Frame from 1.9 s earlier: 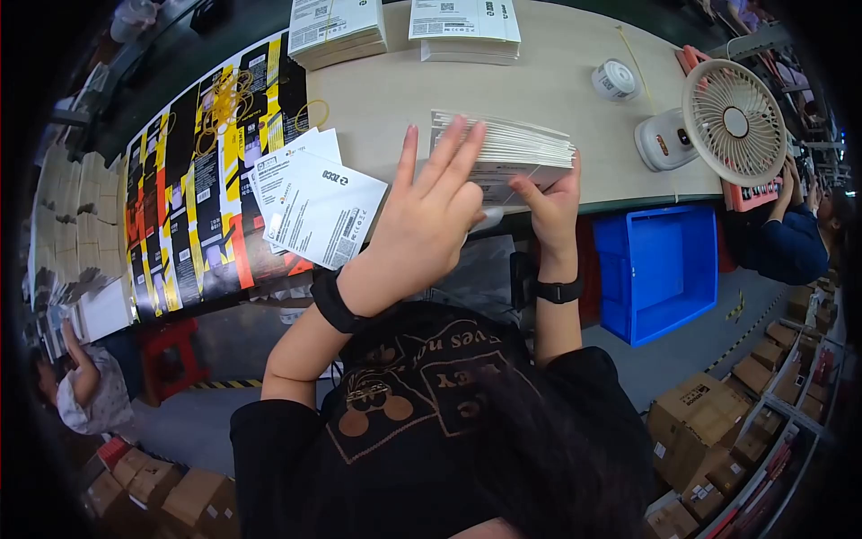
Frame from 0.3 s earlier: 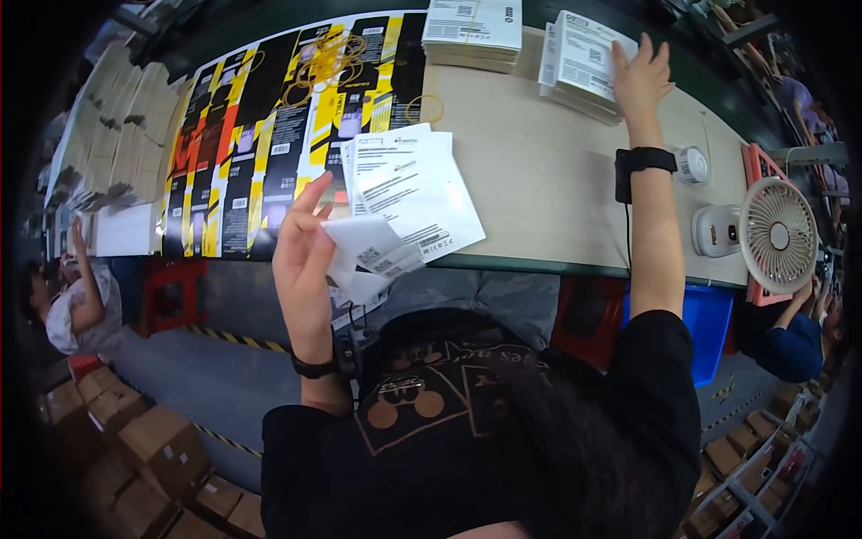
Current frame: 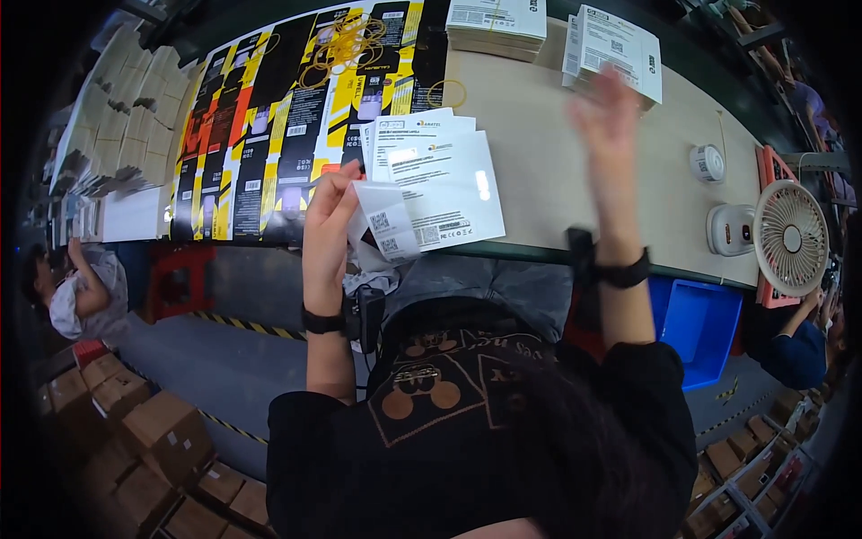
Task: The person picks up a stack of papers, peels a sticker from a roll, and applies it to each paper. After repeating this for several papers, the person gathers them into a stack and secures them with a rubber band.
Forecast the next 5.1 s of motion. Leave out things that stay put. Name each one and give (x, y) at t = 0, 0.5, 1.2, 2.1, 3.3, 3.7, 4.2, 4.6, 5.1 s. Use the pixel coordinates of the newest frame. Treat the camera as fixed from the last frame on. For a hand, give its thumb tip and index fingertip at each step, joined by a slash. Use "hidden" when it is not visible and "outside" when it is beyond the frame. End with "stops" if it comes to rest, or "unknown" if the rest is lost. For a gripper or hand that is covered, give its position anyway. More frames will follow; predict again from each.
strip of QR code stickers: (384, 222) (442, 215) (414, 221) (501, 247) (507, 305) (509, 304) (508, 304) (506, 302) (500, 273)
white printed sheet: hidden hidden hidden (525, 194) (523, 208) (521, 210) (522, 209) (520, 211) (587, 213)
QR code sticker: hidden hidden hidden hidden (536, 220) (522, 208) (518, 207) (520, 204) hidden
left hand: (355, 185)/(358, 190) (423, 186)/(423, 186) (381, 187)/(379, 188) (485, 251)/(486, 237) (505, 307)/(482, 304) (505, 304)/(481, 305) (505, 305)/(480, 305) (503, 304)/(481, 304) (500, 278)/(488, 279)
right hand: (569, 105)/(608, 70) (455, 158)/(499, 100) (440, 179)/(476, 130) (562, 250)/(564, 201) (558, 221)/(556, 217) (539, 209)/(542, 203) (529, 209)/(536, 210) (542, 199)/(565, 197) (571, 241)/(587, 204)

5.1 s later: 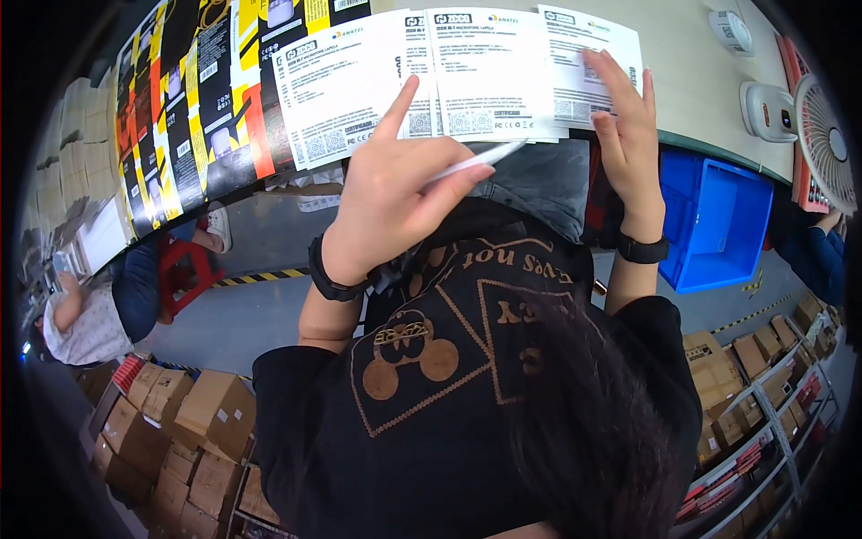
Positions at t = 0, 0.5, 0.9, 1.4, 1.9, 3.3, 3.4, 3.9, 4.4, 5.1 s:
strip of QR code stickers: (482, 159) (472, 135) (493, 171) (495, 170) (493, 174) (466, 157) (465, 158) (472, 165) (472, 165) (466, 171)
white printed sheet: (593, 70) (652, 72) stops
white printed sheet: (492, 74) (492, 74) (491, 74) (486, 75) (492, 74) (596, 63) stops
white printed sheet: hidden hidden hidden hidden hidden (481, 67) (481, 67) (482, 72) (482, 74) (521, 69)
QR code sticker: hidden (524, 121) (499, 73) (494, 75) (496, 74) (609, 66) stops
QR code sticker: hidden hidden hidden hidden hidden (488, 139) (486, 136) (498, 72) (487, 72) (523, 71)
left hand: (483, 166)/(466, 169) (451, 115)/(459, 116) (489, 154)/(492, 156) (490, 153)/(489, 159) (483, 160)/(481, 164) (471, 150)/(470, 123) (465, 141)/(466, 134) (487, 169)/(462, 165) (489, 171)/(462, 162) (480, 169)/(463, 166)
right hand: (577, 107)/(590, 60) (554, 113)/(548, 97) (535, 70)/(533, 66) (516, 75)/(533, 77) (532, 69)/(545, 58) (494, 152)/(499, 138) (500, 143)/(505, 129) (537, 68)/(536, 69) (517, 69)/(520, 67) (503, 112)/(483, 65)

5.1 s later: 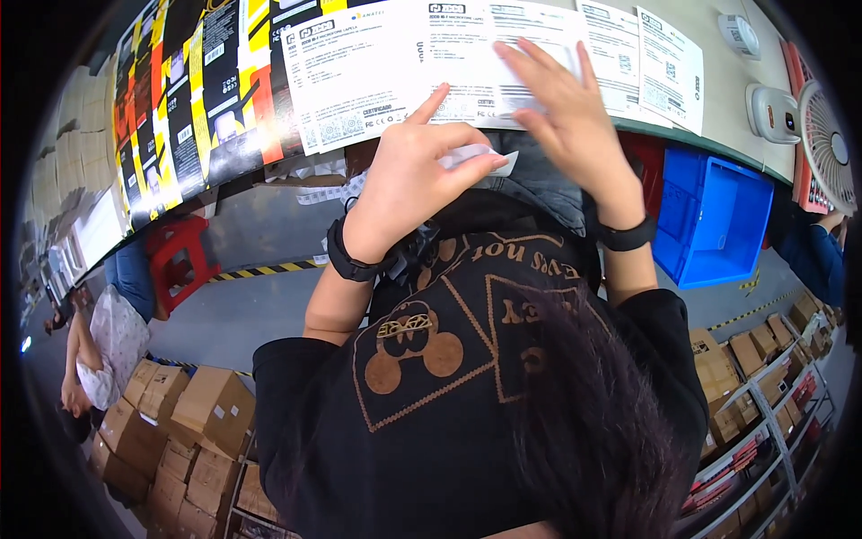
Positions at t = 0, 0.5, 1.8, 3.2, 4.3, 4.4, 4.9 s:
strip of QR code stickers: (485, 159) (481, 132) (480, 149) (395, 146) (405, 148) (398, 146) (403, 173)
white printed sheet: (539, 61) (564, 52) stops
white printed sheet: (458, 57) (475, 49) (479, 61) (466, 42) stops
QR code sticker: (544, 62) (572, 63) stops
QR code sticker: hidden (498, 113) (482, 61) hidden hidden hidden hidden
QR code sticker: hidden hidden hidden (392, 60) (371, 72) (370, 69) (364, 70)
left hand: (500, 157)/(482, 154) (471, 112)/(479, 111) (479, 133)/(472, 135) (386, 139)/(381, 134) (400, 144)/(387, 148) (403, 142)/(388, 149) (392, 174)/(380, 179)
right hand: (521, 102)/(504, 54) (523, 129)/(517, 115) (509, 45)/(532, 41) (426, 56)/(429, 47) (388, 81)/(425, 60) (384, 67)/(418, 45) (436, 103)/(417, 46)

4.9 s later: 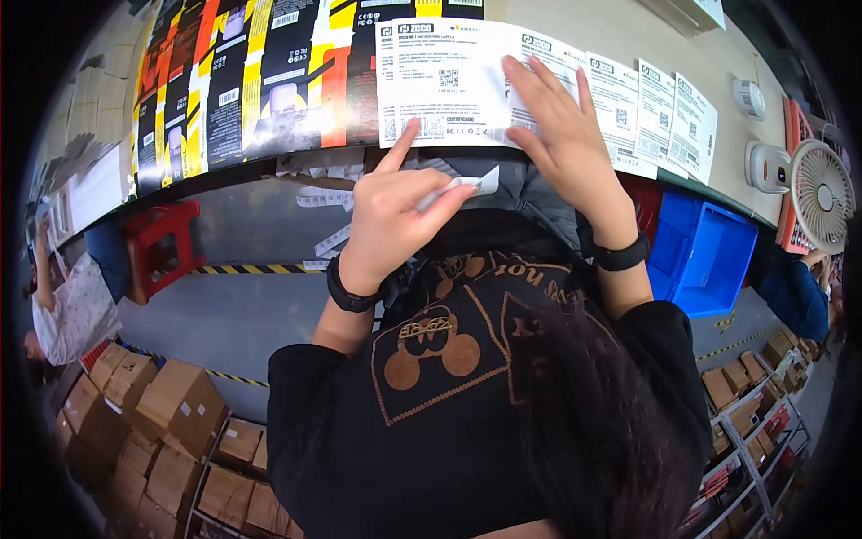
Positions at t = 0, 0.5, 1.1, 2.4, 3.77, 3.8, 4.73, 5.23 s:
strip of QR code stickers: (471, 185) (462, 184) (454, 192) (482, 181) (483, 182) (483, 183) (494, 188) (483, 162)
white printed sheet: (451, 84) (461, 81) (498, 75) (540, 43) hidden hidden hidden hidden
white printed sheet: hidden hidden (411, 78) (443, 80) (439, 82) (439, 83) (597, 90) (603, 82)
left hand: (460, 184)/(447, 186) (451, 186)/(439, 190) (458, 188)/(435, 191) (487, 182)/(473, 188) (483, 185)/(472, 189) (482, 186)/(472, 189) (487, 207)/(470, 205) (465, 134)/(459, 119)
right hand: (506, 127)/(504, 71) (501, 142)/(489, 78) (455, 146)/(427, 88) (466, 68)/(467, 66) (455, 69)/(503, 19) (457, 70)/(505, 14) (563, 136)/(557, 82) (507, 179)/(510, 165)

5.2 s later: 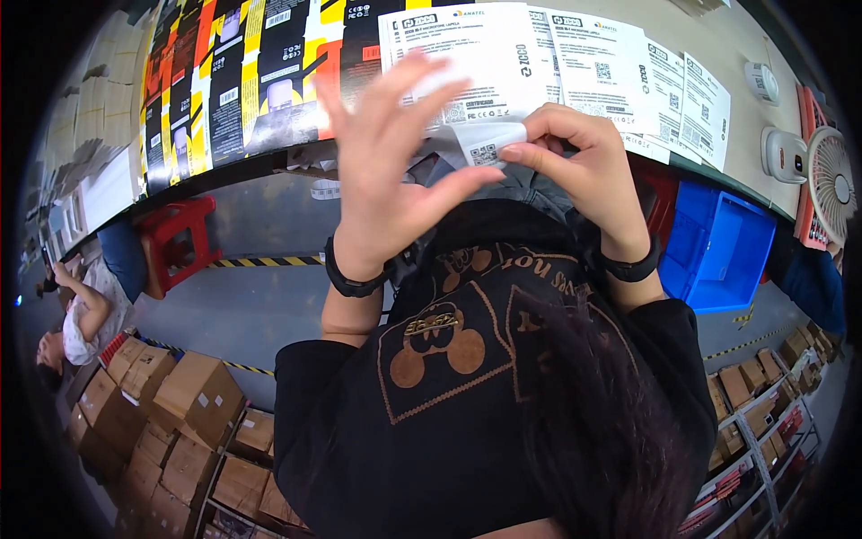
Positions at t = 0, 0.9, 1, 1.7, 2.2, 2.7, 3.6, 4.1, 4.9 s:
strip of QR code stickers: (485, 146) (481, 142) (480, 150) (314, 469) (486, 184) (480, 173) (467, 188) (489, 136) (465, 152)
white printed sheet: (474, 61) (474, 61) (474, 61) (474, 61) (461, 62) (462, 63) (525, 57) (558, 27) (558, 27)
white printed sheet: hidden hidden hidden hidden hidden hidden (432, 69) (449, 57) (449, 59)
QR code sticker: (485, 154) (514, 113) (526, 114) (562, 73) (475, 67) (471, 67) (529, 63) (571, 65) hidden
left hand: (461, 116)/(453, 100) (495, 154)/(474, 151) (496, 158)/(475, 154) outside (476, 181)/(445, 184) (484, 166)/(452, 169) (462, 185)/(444, 190) (475, 161)/(470, 136) (471, 141)/(457, 148)
right hand: (510, 163)/(514, 148) (538, 107)/(544, 104) (547, 102)/(554, 101) (587, 68)/(594, 64) (500, 56)/(512, 55) (492, 55)/(504, 55) (493, 113)/(472, 61) (529, 124)/(518, 91) (510, 69)/(513, 63)

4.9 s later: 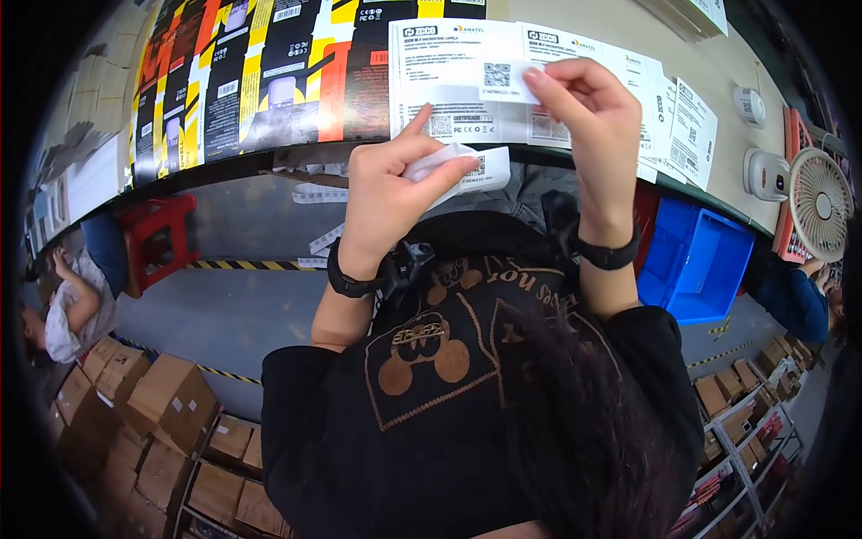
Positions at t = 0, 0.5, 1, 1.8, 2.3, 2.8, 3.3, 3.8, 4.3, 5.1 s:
strip of QR code stickers: (465, 167) (466, 174) (468, 175) (441, 183) (434, 170) (482, 180) (484, 182) (483, 181) (455, 191) (459, 147)
white printed sheet: (455, 74) (450, 82) (448, 80) (549, 78) (571, 69) stops
white printed sheet: hidden hidden hidden (455, 79) (455, 79) (459, 80) (457, 81) (458, 80) (541, 82) (547, 70)
QR code sticker: (498, 77) (456, 80) (453, 80) (527, 85) (580, 95) stops
QR code sticker: hidden hidden hidden hidden (476, 144) (461, 78) stops
left hand: (471, 157)/(456, 163) (478, 167)/(460, 172) (475, 169)/(455, 173) (435, 178)/(419, 182) (436, 154)/(438, 151) (474, 168)/(471, 167) (474, 173)/(469, 172) (472, 172)/(467, 174) (437, 179)/(440, 172) (457, 141)/(455, 129)
right hand: (517, 90)/(519, 84) (477, 79)/(482, 78) (465, 85)/(501, 78) (517, 139)/(507, 85) (508, 134)/(503, 128) (482, 72)/(488, 70) (475, 74)/(489, 72) (484, 66)/(505, 56) (515, 133)/(510, 89) (487, 147)/(491, 136)

